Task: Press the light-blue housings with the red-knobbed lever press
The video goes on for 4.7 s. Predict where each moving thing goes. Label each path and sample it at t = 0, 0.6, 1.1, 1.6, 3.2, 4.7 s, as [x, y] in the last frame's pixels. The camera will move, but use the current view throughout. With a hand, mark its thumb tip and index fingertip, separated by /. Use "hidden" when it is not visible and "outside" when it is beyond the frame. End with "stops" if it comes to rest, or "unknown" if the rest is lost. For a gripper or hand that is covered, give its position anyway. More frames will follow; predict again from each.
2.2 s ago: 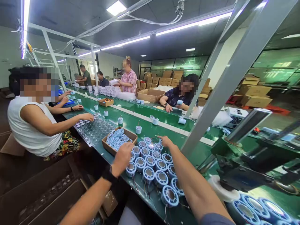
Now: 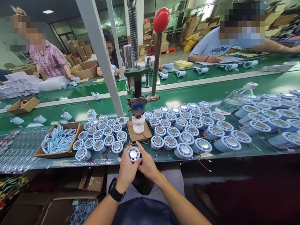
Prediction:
red-knobbed press lever: [161, 20] [161, 20] [161, 20] [157, 26] [154, 30] hidden
light-blue housing: [134, 154] [134, 154] [131, 141] [129, 129] [138, 127] hidden
light-blue plastic ring: [134, 153] [134, 153] [131, 141] [128, 127] hidden hidden
left hand: [137, 159]/[132, 147] [137, 157]/[133, 147] [136, 144]/[130, 134] [135, 131]/[131, 123] [143, 132]/[130, 116] [61, 141]/[60, 143]
right hand: [138, 161]/[135, 142] [139, 161]/[132, 147] [152, 21]/[148, 6] [149, 16]/[140, 28] [150, 23]/[144, 32] [102, 112]/[104, 108]

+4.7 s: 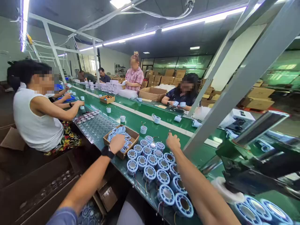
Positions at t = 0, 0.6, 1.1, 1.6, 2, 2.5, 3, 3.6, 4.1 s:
light-blue housing: hidden outside outside outside outside outside outside [219, 196] [216, 199]
light-blue plastic ring: hidden [143, 150] outside outside outside outside outside hidden hidden
left hand: [126, 139]/[125, 140] [142, 153]/[142, 147] outside outside outside/[224, 223] outside/[214, 216] outside/[218, 224] [235, 207]/[225, 190] [223, 208]/[224, 185]
right hand: [165, 138]/[168, 135] outside outside outside outside outside outside outside unknown

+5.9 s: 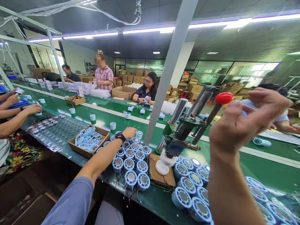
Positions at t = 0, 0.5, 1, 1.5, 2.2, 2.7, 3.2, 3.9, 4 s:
light-blue housing: [139, 135] [119, 134] [119, 134] hidden hidden hidden hidden hidden hidden
light-blue housing: hidden hidden [127, 123] [162, 200] [164, 200] [162, 199] [163, 203] stops
light-blue plastic ring: hidden hidden hidden hidden [165, 198] [162, 197] [161, 200] [162, 204] [162, 204]
left hand: [138, 134]/[137, 131] [93, 130]/[96, 130] [99, 140]/[98, 137] [94, 142]/[97, 141] [162, 209]/[173, 212] [160, 204]/[163, 182] [157, 207]/[168, 184] [156, 209]/[176, 187] [156, 209]/[177, 189]
right hand: [230, 106]/[233, 95] [133, 130]/[137, 129] [126, 124]/[130, 114] [170, 216]/[155, 197] [160, 207]/[162, 186] [161, 207]/[160, 186] [159, 212]/[157, 195] [155, 210]/[169, 186] [155, 209]/[170, 186]

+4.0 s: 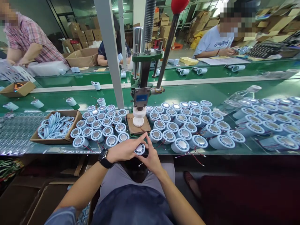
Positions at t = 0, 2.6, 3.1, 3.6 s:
light-blue housing: [140, 149] [140, 119] [134, 132] [72, 151]
light-blue plastic ring: [140, 149] hidden [133, 131] [70, 149]
left hand: [136, 154]/[148, 133] [142, 124]/[140, 111] [132, 146]/[125, 129] [70, 151]/[60, 147]

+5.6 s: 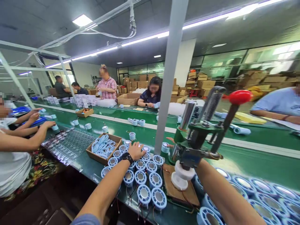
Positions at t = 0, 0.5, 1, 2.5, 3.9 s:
left hand: [146, 151]/[143, 145] [140, 145]/[137, 138] [115, 147]/[114, 143] outside/[188, 207] outside/[184, 213]

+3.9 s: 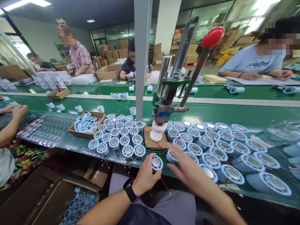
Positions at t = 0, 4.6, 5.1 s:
left hand: [159, 172]/[158, 156] [96, 122]/[95, 121] [100, 123]/[98, 123]

